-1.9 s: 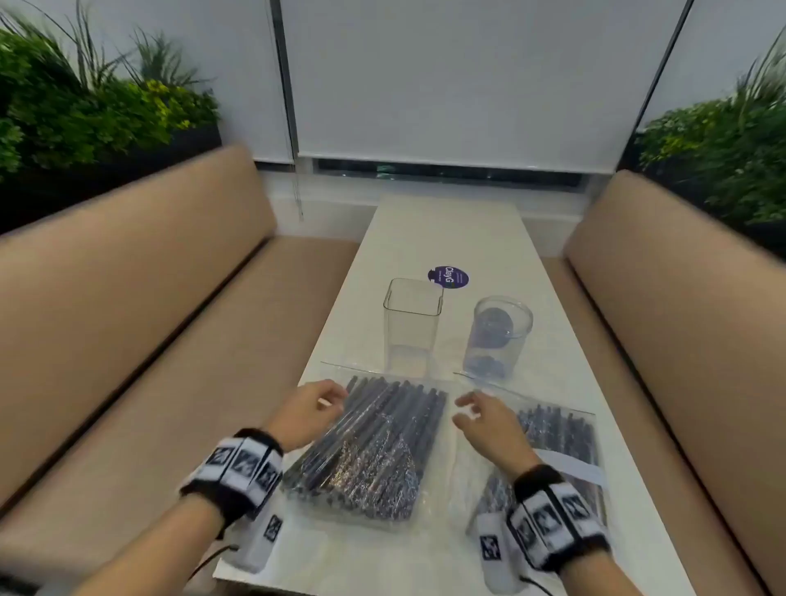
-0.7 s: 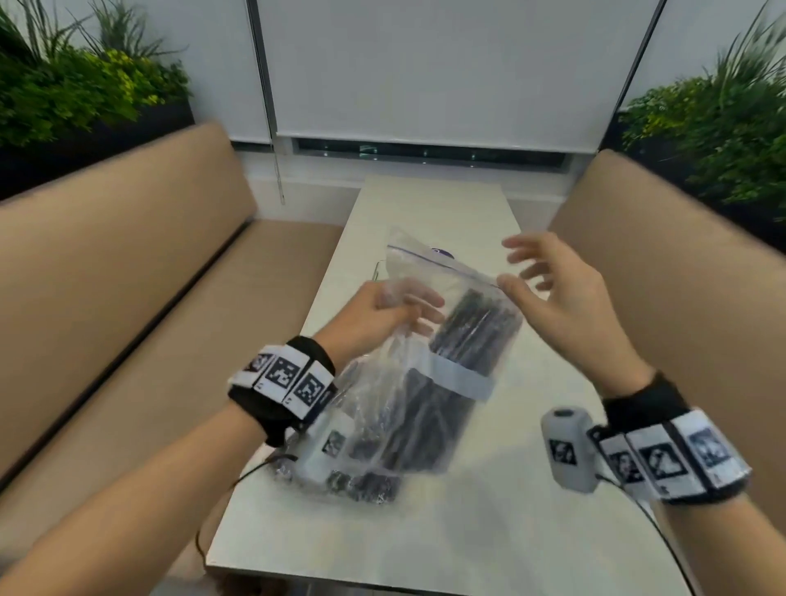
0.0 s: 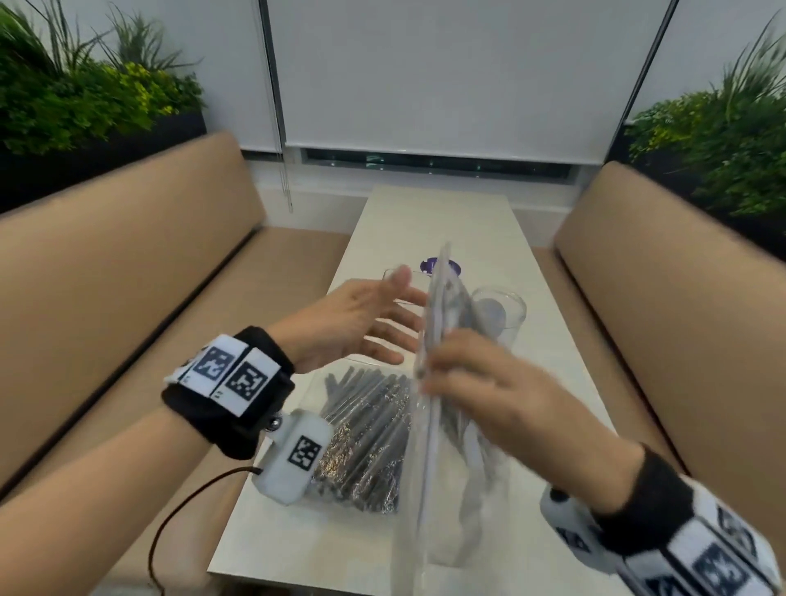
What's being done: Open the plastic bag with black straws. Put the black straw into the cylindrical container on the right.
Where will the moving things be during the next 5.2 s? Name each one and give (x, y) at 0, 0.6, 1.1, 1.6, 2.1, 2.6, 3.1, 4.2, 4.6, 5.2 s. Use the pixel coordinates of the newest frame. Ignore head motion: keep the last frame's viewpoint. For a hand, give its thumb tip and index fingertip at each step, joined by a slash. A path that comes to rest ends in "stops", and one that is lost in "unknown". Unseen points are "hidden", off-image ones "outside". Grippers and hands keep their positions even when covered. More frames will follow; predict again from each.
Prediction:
clear zip bag of thin black straws: (452, 430) (469, 456) (433, 453) (432, 424) (435, 442) (446, 442) (479, 398) (481, 409) (493, 483) (498, 484)
left hand: (416, 276)/(437, 313) (433, 326)/(434, 331) (456, 343)/(452, 334) (477, 320)/(457, 300) (447, 336)/(456, 330) (438, 355)/(482, 309) (396, 348)/(442, 352) (442, 458)/(430, 315) (484, 469)/(506, 351) (479, 387)/(492, 401)
right hand: (438, 376)/(423, 371) (461, 376)/(439, 385) (455, 321)/(448, 341) (478, 301)/(464, 310) (474, 335)/(484, 355) (485, 355)/(486, 338) (592, 369)/(580, 375) (558, 437)/(528, 411) (526, 375)/(497, 376) (516, 378)/(501, 375)

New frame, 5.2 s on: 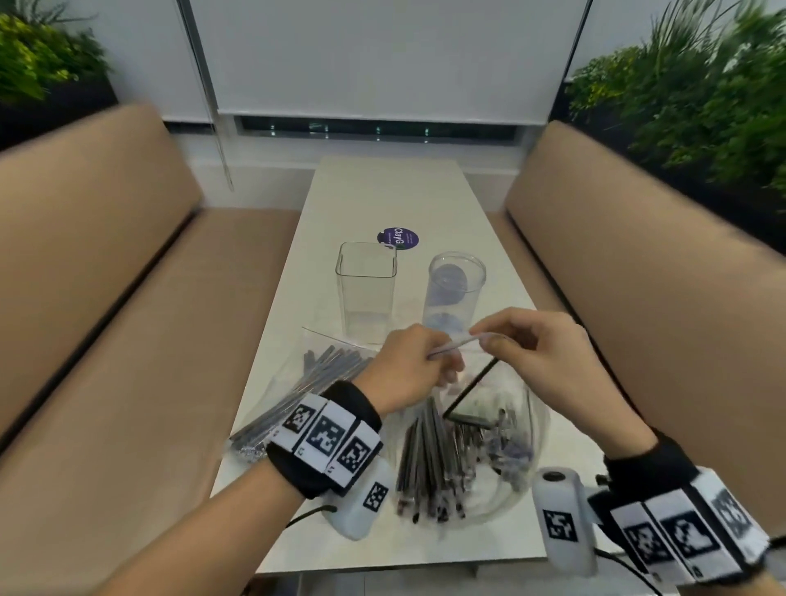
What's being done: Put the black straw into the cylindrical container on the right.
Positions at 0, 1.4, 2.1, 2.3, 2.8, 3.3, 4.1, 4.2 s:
clear zip bag of thin black straws: (473, 442) (503, 444) (461, 364) (457, 378) (451, 410) (452, 411) (432, 360) (423, 359)
bunch of thin black straws: hidden hidden hidden hidden hidden (523, 311) (493, 238) (513, 189)
left hand: (447, 353)/(461, 365) (503, 455)/(496, 372) (490, 407)/(451, 352) (481, 423)/(433, 339) (474, 379)/(432, 319) (471, 368)/(420, 308) (446, 296)/(414, 265) (437, 299)/(405, 269)
right hand: (484, 340)/(469, 338) (511, 320)/(575, 349) (455, 354)/(473, 302) (458, 395)/(466, 348) (489, 371)/(492, 323) (513, 272)/(509, 289) (484, 195)/(482, 195) (514, 131)/(510, 135)

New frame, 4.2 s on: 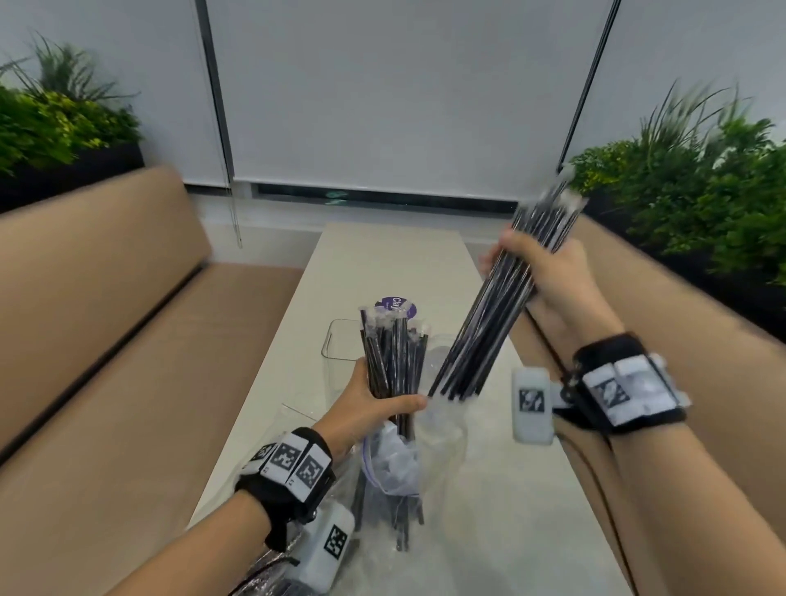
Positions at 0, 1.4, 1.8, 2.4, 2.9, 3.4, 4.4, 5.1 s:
clear zip bag of thin black straws: (405, 467) (402, 532) (404, 530) (418, 513) (400, 526) (389, 527) (385, 532) (381, 532)
bunch of thin black straws: (504, 295) (452, 363) (452, 363) (452, 363) (452, 363) (452, 363) hidden hidden
bunch of thin black straws: hidden (420, 447) (437, 457) (461, 426) (490, 366) (455, 309) (445, 349) (445, 349)
bunch of thin black straws: hidden hidden hidden (376, 443) (376, 452) (359, 467) (352, 457) (349, 451)
left hand: (424, 399)/(392, 358) (423, 491)/(377, 402) (425, 465)/(389, 399) (412, 455)/(384, 406) (413, 466)/(382, 397) (394, 470)/(362, 404) (384, 460)/(357, 402) (383, 453)/(350, 401)
right hand: (505, 234)/(501, 236) (401, 392)/(406, 378) (425, 382)/(424, 371) (455, 373)/(452, 367) (506, 285)/(497, 286) (433, 266)/(447, 238) (479, 289)/(490, 275) (425, 270)/(452, 300)

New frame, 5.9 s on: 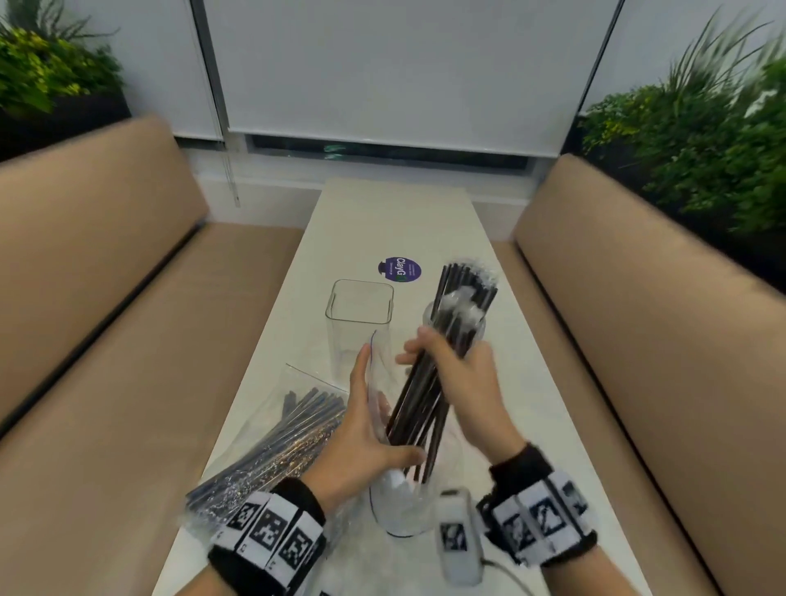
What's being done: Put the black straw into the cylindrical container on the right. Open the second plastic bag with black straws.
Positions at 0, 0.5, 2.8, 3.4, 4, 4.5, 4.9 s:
clear zip bag of thin black straws: (408, 492) (394, 483) (489, 479) stops
bunch of thin black straws: (432, 381) (486, 240) hidden hidden hidden hidden hidden
left hand: (426, 455)/(370, 337) (408, 468)/(351, 353) unknown
right hand: (422, 329)/(415, 345) (495, 162)/(496, 161) unknown

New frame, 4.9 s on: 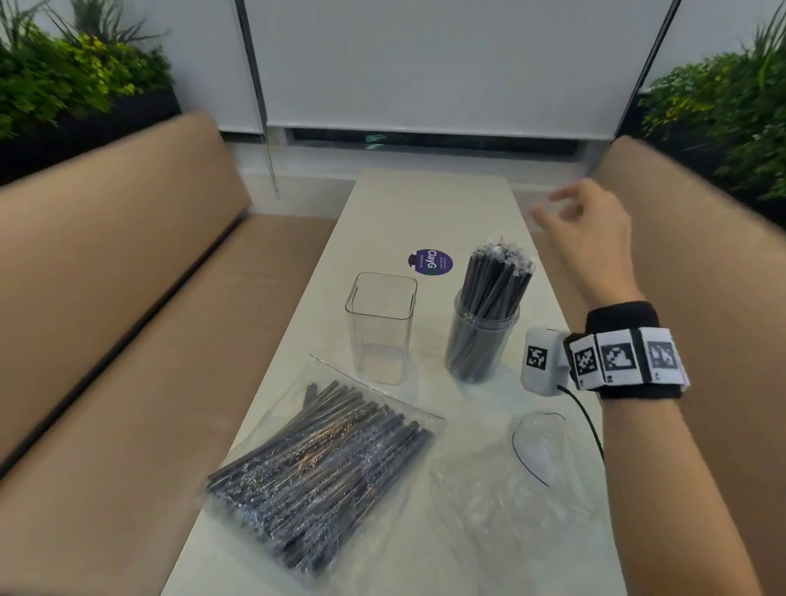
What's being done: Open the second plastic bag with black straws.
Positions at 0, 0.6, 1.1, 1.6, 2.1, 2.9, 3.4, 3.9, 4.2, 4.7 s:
clear zip bag of thick black straws: (322, 469) (322, 469) (317, 459) (285, 356) (282, 404) (266, 497) (273, 492) (254, 498) (266, 474) (289, 411)

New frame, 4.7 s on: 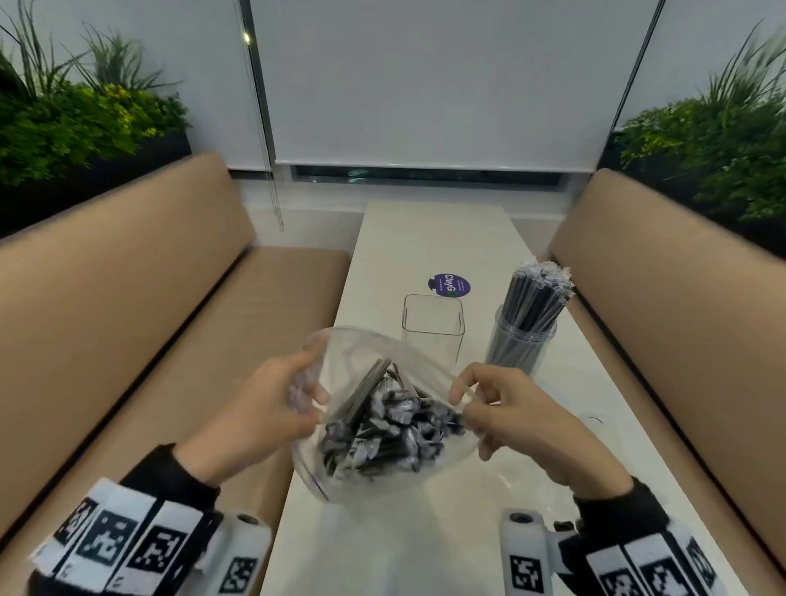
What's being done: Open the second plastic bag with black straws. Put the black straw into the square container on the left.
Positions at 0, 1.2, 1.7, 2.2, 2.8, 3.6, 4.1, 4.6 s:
clear zip bag of thick black straws: (384, 420) (381, 500) (403, 490) (401, 492) (380, 447) (385, 493) (401, 416) (404, 410)
bunch of thick black straws: hidden hidden hidden hidden hidden (427, 430) (446, 332) (458, 306)
right hand: (473, 413)/(455, 412) (433, 413)/(432, 422) (451, 432)/(423, 440) (433, 436)/(432, 446) (430, 402)/(408, 380) (405, 406)/(411, 393) (434, 301)/(435, 293) (447, 267)/(443, 275)

